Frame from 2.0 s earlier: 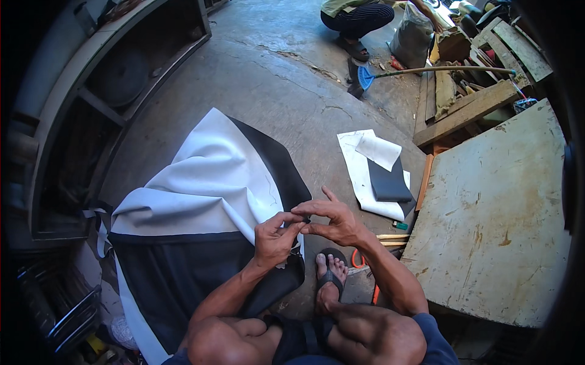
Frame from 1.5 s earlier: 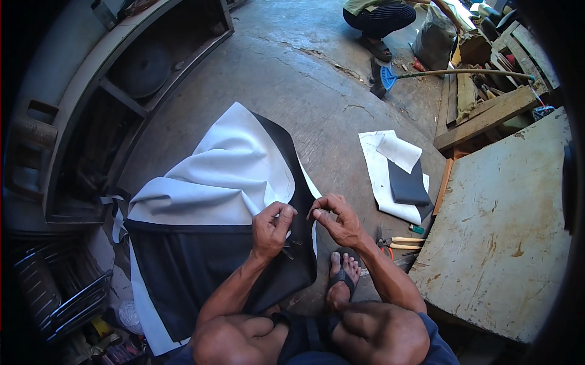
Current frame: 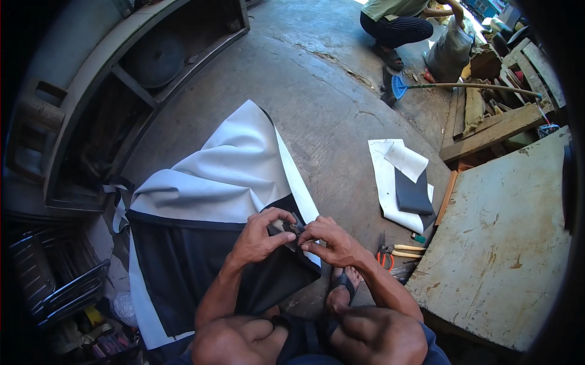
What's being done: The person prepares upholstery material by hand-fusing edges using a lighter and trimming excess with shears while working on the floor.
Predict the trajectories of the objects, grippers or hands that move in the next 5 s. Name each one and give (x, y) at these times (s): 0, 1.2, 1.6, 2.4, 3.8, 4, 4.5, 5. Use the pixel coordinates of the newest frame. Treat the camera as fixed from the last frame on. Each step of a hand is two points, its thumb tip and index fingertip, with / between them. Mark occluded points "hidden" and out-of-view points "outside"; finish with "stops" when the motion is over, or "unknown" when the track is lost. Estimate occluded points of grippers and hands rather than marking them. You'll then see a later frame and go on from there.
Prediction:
small metal zipper slider: (292, 227) (286, 228) (289, 220) (297, 220) (306, 225) stops
left hand: (293, 236)/(291, 222) (286, 234)/(283, 225) (292, 231)/(287, 218) (297, 227)/(294, 219) (307, 230)/(302, 220) (308, 231)/(304, 221) (317, 229)/(313, 222) (311, 230)/(309, 228)
right hand: (305, 249)/(303, 244) (305, 248)/(302, 245) (307, 243)/(305, 239) (319, 230)/(317, 223) (313, 230)/(313, 222) (315, 230)/(313, 221) (319, 224)/(316, 219) (319, 227)/(318, 221)

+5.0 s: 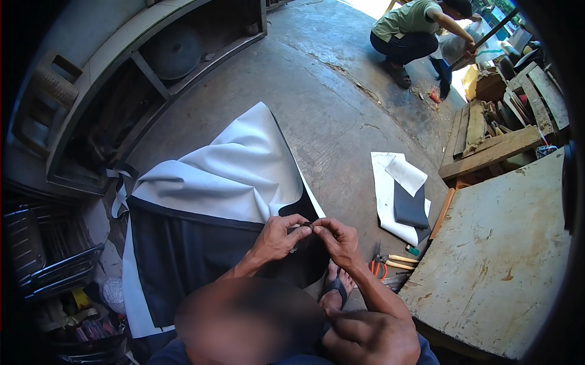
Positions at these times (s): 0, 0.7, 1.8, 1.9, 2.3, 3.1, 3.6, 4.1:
left hand: (310, 230)/(307, 229) (309, 229)/(307, 232) (314, 239)/(315, 228) (318, 242)/(319, 231) (318, 238)/(314, 233) (308, 232)/(306, 226) (304, 234)/(301, 227) (307, 232)/(306, 225)
right hand: (317, 228)/(316, 223) (315, 229)/(316, 226) (336, 211)/(327, 194) (334, 210)/(324, 194) (325, 213)/(314, 202) (316, 227)/(315, 223) (315, 234)/(314, 229) (316, 235)/(320, 219)

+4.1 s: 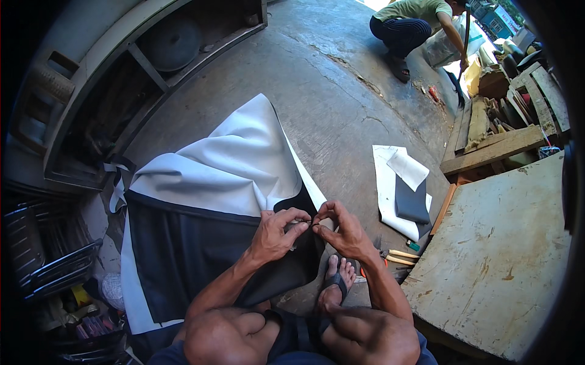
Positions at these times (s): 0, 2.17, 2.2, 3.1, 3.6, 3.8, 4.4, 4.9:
large black and white vinyl upholstery cover: (224, 213) (222, 213) (221, 214) (228, 212) (228, 212) (229, 212) (229, 204) (234, 198)
small metal zipper slider: (307, 223) hidden hidden (304, 236) hidden hidden hidden (286, 206)
left hand: (307, 226)/(307, 220) (311, 229)/(309, 224) (310, 229)/(307, 224) (301, 238)/(301, 231) (293, 233)/(293, 226) (293, 232)/(294, 224) (270, 202)/(268, 202) (281, 208)/(280, 209)
right hand: (317, 230)/(321, 213) (318, 226)/(330, 218) (317, 225)/(329, 218) (310, 237)/(299, 232) (295, 232)/(287, 233) (296, 231)/(288, 233) (289, 222)/(285, 216) (288, 215)/(277, 214)

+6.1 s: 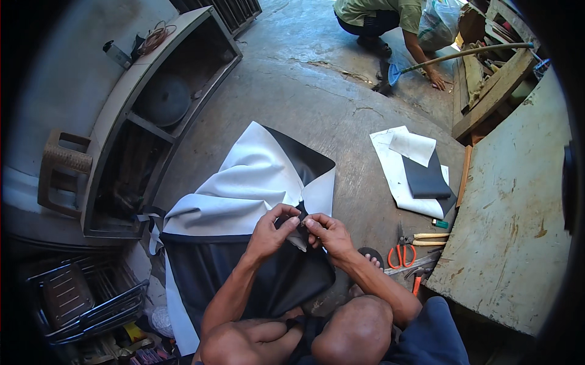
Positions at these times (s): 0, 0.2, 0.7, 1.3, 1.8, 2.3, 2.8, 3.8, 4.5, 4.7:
large black and white vinyl upholstery cover: (245, 228) (247, 231) (245, 231) (243, 231) (240, 233) (233, 234) (236, 236) stops
small metal zipper slider: (303, 222) (319, 222) (318, 228) (291, 229) (285, 228) (293, 226) (305, 225) (307, 228) hidden hidden
left hand: (299, 224)/(297, 217) (317, 231)/(316, 214) (315, 231)/(316, 225) (287, 233)/(288, 230) (281, 233)/(281, 230) (290, 232)/(289, 227) (302, 234)/(302, 223) (305, 234)/(304, 227) (307, 233)/(309, 226) (308, 232)/(309, 225)
right hand: (308, 221)/(304, 222) (327, 222)/(323, 222) (326, 226)/(322, 225) (305, 217)/(301, 195) (299, 227)/(291, 205) (316, 227)/(309, 217) (322, 229)/(315, 223) (314, 227)/(313, 220) (321, 233)/(319, 227) (321, 231)/(321, 224)

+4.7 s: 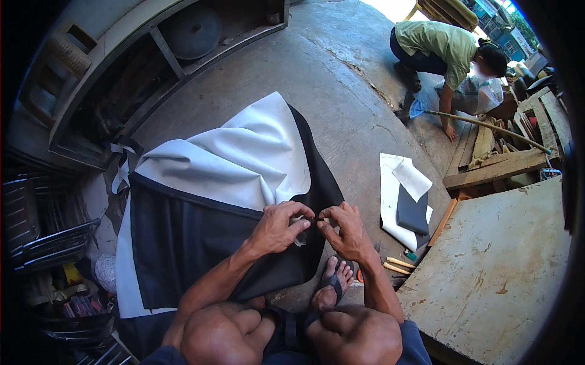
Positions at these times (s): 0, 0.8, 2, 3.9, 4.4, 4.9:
large black and white vinyl upholstery cover: (229, 203) (229, 202) (228, 203) outside (272, 162) (268, 163)
right hand: (320, 226)/(322, 219) (318, 228)/(322, 220) (319, 224)/(321, 221) (534, 72)/(531, 62) (338, 233)/(340, 229) (308, 236)/(309, 228)

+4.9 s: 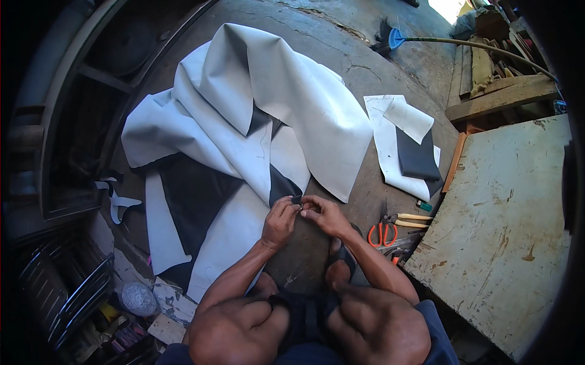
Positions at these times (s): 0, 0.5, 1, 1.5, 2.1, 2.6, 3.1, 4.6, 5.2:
large black and white vinyl upholstery cover: (238, 146) (237, 147) (241, 141) (265, 160) (271, 156) (264, 155) (276, 153) (269, 154) (266, 154)
small metal zipper slider: hidden hidden hidden hidden (347, 206) (342, 214) (341, 223) (340, 217) (340, 218)
left hand: (296, 210)/(297, 206) (296, 215)/(297, 201) (235, 181)/(237, 178) (332, 248)/(334, 235) (327, 224)/(337, 216) (332, 218)/(334, 217) (349, 200)/(361, 201) (335, 218)/(336, 207) (336, 215)/(336, 207)
right hand: (303, 211)/(304, 201) (304, 204)/(302, 201) (316, 202)/(318, 197) (348, 217)/(346, 207) (357, 235)/(362, 227) (343, 219)/(346, 216) (338, 224)/(342, 221) stops

